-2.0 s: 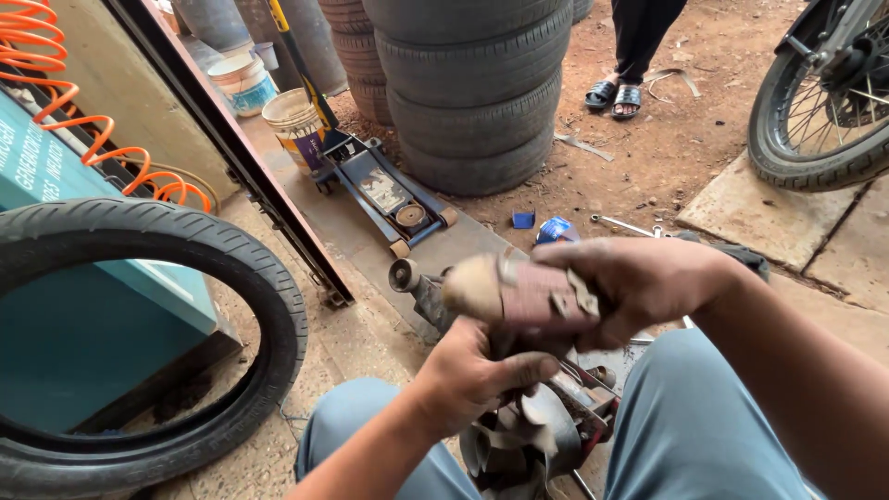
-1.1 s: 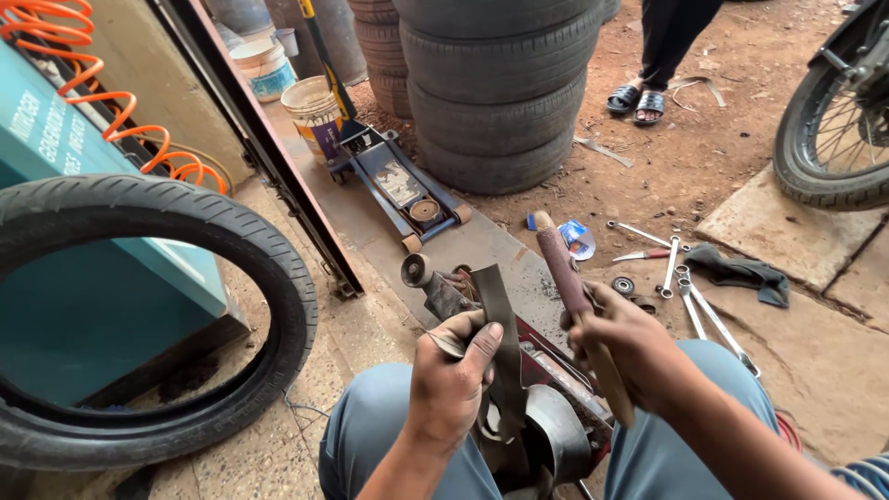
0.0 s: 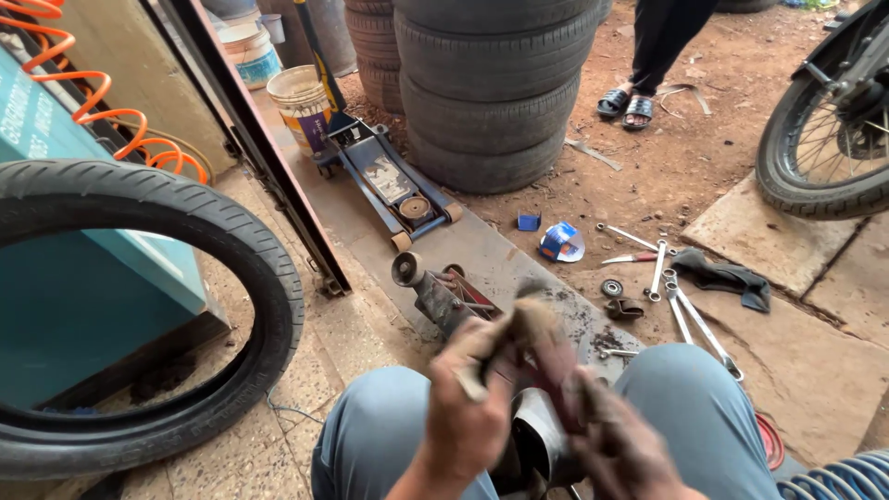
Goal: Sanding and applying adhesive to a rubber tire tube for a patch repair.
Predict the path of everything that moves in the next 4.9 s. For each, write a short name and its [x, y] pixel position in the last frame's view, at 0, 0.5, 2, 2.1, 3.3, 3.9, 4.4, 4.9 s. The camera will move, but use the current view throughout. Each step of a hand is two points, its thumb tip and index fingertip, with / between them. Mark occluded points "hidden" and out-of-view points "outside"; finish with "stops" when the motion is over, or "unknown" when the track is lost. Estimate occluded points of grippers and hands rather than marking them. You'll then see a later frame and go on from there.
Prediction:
sandpaper-wrapped wooden stick: [558, 375] [570, 385] [544, 296] [541, 227] [567, 375] [508, 236] [551, 201] [611, 255]
dark rubber tube strip: [503, 364] [521, 377] [522, 350] [521, 332] [520, 376] [523, 360] [543, 352] [533, 344]
grey rubber tube strip: [469, 385] [491, 395] [471, 394] [464, 388] [494, 402] [484, 400] [489, 399] [480, 396]
left hand: [511, 345]/[522, 321] [521, 354]/[535, 336] [531, 371]/[544, 355] [523, 369]/[537, 349] [528, 369]/[541, 326] [528, 377]/[543, 332] [535, 378]/[552, 345] [531, 380]/[540, 324]
right hand: [587, 400]/[590, 328] [572, 376]/[557, 302] [554, 345]/[557, 278] [549, 299]/[552, 236] [553, 357]/[569, 290] [542, 332]/[558, 266] [568, 310]/[553, 282] [591, 344]/[591, 301]

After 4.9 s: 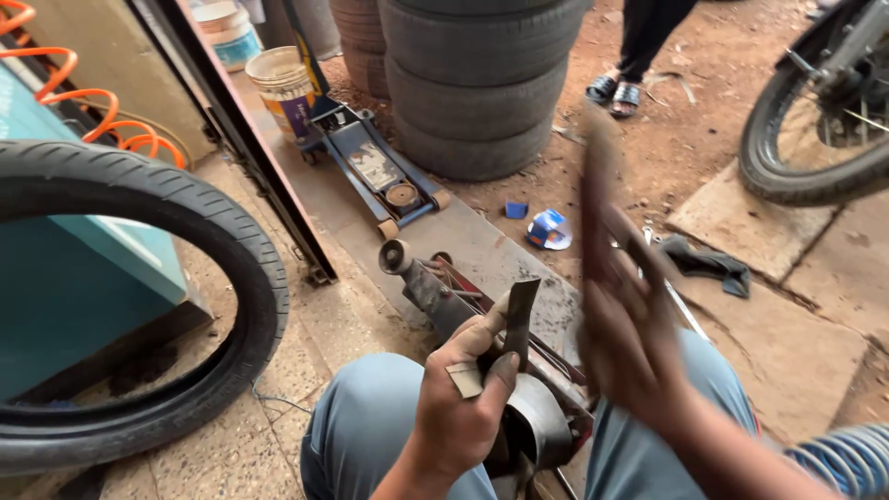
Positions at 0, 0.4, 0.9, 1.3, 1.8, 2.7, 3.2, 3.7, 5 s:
sandpaper-wrapped wooden stick: [597, 236] [548, 215] [603, 294] [594, 252] [574, 361] [539, 366] [539, 346] [518, 259] [543, 316]
dark rubber tube strip: [518, 326] [510, 324] [510, 314] [502, 317] [506, 323] [493, 345] [498, 357] [505, 340] [509, 372]
grey rubber tube strip: [465, 379] [457, 376] [457, 366] [448, 371] [454, 374] [449, 365] [457, 366] [465, 367] hidden
left hand: [516, 362]/[526, 307] [504, 355]/[516, 295] [511, 350]/[515, 297] [505, 352]/[514, 300] [503, 351]/[515, 304] [502, 342]/[515, 312] [504, 356]/[509, 313] [517, 357]/[526, 302] [521, 363]/[530, 305]
right hand: [576, 326]/[577, 282] [552, 305]/[550, 259] [533, 260]/[543, 207] [574, 306]/[571, 274] [554, 345]/[555, 297] [570, 320]/[549, 290] [528, 323]/[535, 269] [533, 318]/[544, 261] [547, 363]/[560, 309]

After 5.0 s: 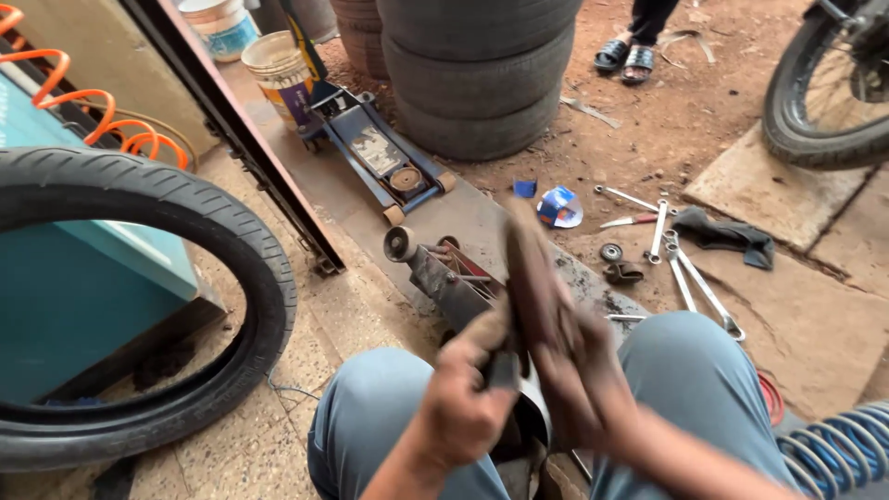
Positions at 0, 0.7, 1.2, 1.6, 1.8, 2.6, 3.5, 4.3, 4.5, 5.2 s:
sandpaper-wrapped wooden stick: [539, 306] [603, 243] [574, 346] [566, 349] [506, 221] [516, 257] [510, 240] [551, 348] [545, 192] [537, 286]
dark rubber tube strip: [504, 364] [499, 323] [501, 327] [500, 330] [495, 334] [504, 343] [502, 353] [516, 377] [519, 338] [517, 370]
left hand: [516, 355]/[523, 295] [502, 349]/[506, 281] [503, 349]/[507, 282] [496, 350]/[504, 284] [502, 354]/[513, 288] [504, 366]/[512, 284] [516, 369]/[526, 291] [523, 371]/[535, 302] [521, 362]/[533, 299] [527, 379]/[524, 295]
right hand: [545, 353]/[556, 297] [565, 297]/[573, 266] [542, 308]/[555, 276] [547, 300]/[554, 268] [529, 291]/[539, 239] [529, 293]/[528, 261] [528, 309]/[542, 260] [549, 348]/[554, 290] [550, 272]/[557, 222] [543, 331]/[551, 279]

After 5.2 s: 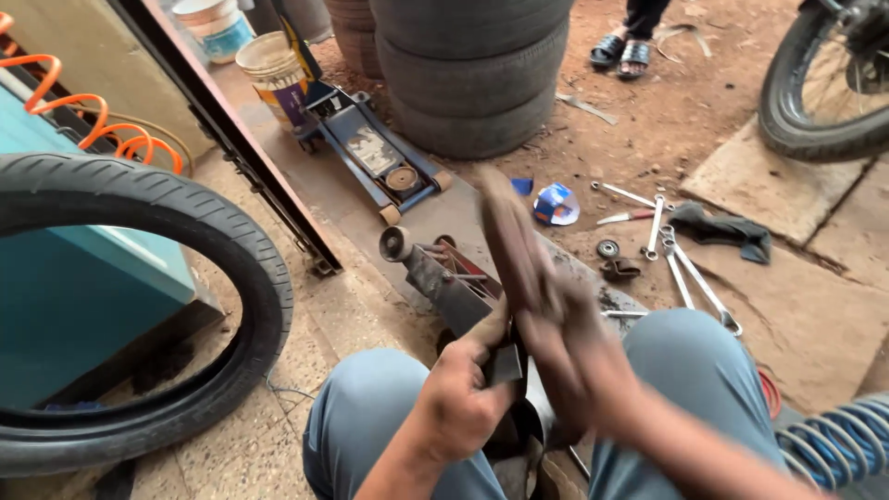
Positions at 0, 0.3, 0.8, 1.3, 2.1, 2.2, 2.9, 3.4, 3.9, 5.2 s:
sandpaper-wrapped wooden stick: [525, 278] [571, 337] [544, 330] [495, 249] [522, 308] [487, 211] [532, 339] [533, 320] [517, 254] [541, 319]
dark rubber tube strip: [506, 361] [505, 337] [508, 356] [490, 344] [496, 360] [499, 341] [496, 348] [508, 366] [501, 355] [520, 378]
left hand: [515, 370]/[514, 287] [506, 361]/[505, 279] [501, 362]/[508, 285] [508, 361]/[506, 285] [504, 364]/[511, 285] [500, 369]/[507, 291] [502, 356]/[505, 291] [504, 363]/[520, 305] [518, 363]/[533, 313] [524, 371]/[546, 339]
right hand: [531, 322]/[539, 271] [565, 351]/[569, 309] [552, 362]/[564, 315] [513, 299]/[520, 250] [566, 317]/[543, 295] [520, 296]/[516, 261] [541, 313]/[547, 288] [550, 356]/[544, 328] [539, 319]/[545, 274] [557, 366]/[571, 317]

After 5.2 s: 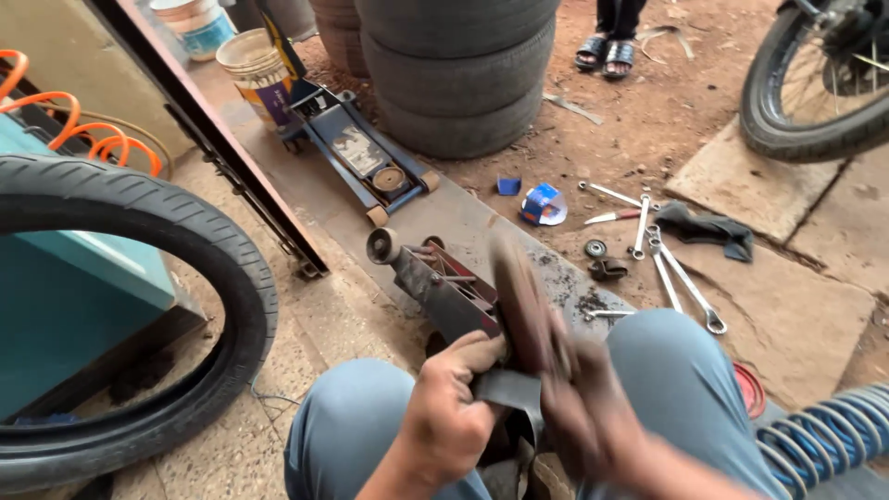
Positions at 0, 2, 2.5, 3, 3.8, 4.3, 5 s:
sandpaper-wrapped wooden stick: [528, 326] [700, 477] [700, 477] hidden hidden hidden hidden
dark rubber tube strip: [508, 389] hidden [280, 404] [402, 304] [439, 308] [443, 330] [417, 421]
grey rubber tube strip: hidden hidden [272, 472] [369, 423] [369, 313] [240, 363] [286, 492]
yellow and red glue tube: hidden [533, 491] [520, 420] [496, 293] [490, 313] [485, 303] [462, 402]
right hand: [545, 375]/[559, 324] [592, 481]/[566, 476] outside [468, 378]/[442, 330] [445, 327]/[450, 321] [452, 326]/[447, 323] [442, 422]/[425, 360]

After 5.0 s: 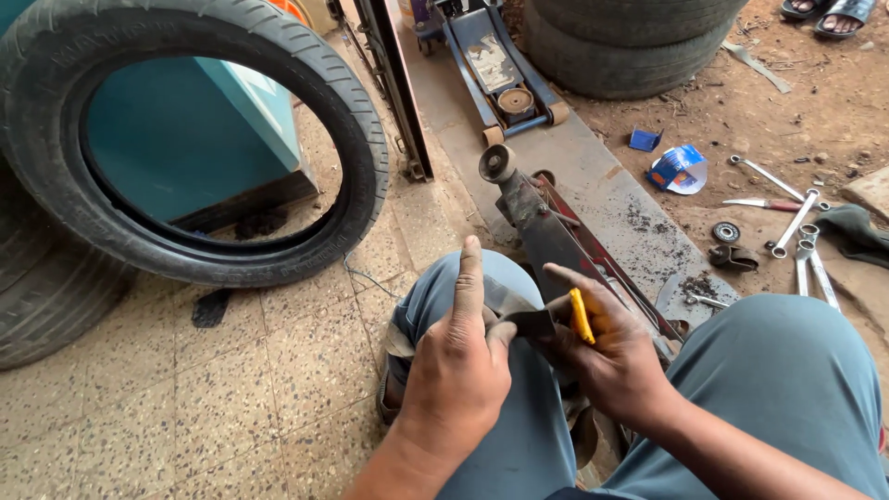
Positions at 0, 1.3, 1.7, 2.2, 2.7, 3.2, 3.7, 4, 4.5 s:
dark rubber tube strip: [528, 322] [504, 322] [498, 310] [482, 298] stops
grey rubber tube strip: [410, 333] [418, 352] [416, 346] stops
yellow and red glue tube: [581, 318] [590, 286] [574, 301] [573, 319] [559, 317] stops
left hand: [510, 331]/[464, 238] [523, 332]/[506, 303] [541, 352]/[525, 322] [532, 348]/[527, 336] [529, 348]/[520, 338] [525, 342]/[512, 349] [527, 340]/[511, 353] [525, 339]/[516, 344] [523, 327]/[511, 344]
right hand: [545, 334]/[546, 275] [563, 310]/[577, 284] [573, 331]/[555, 315] [579, 333]/[576, 320] [567, 330]/[563, 314] [565, 332]/[566, 320] stops

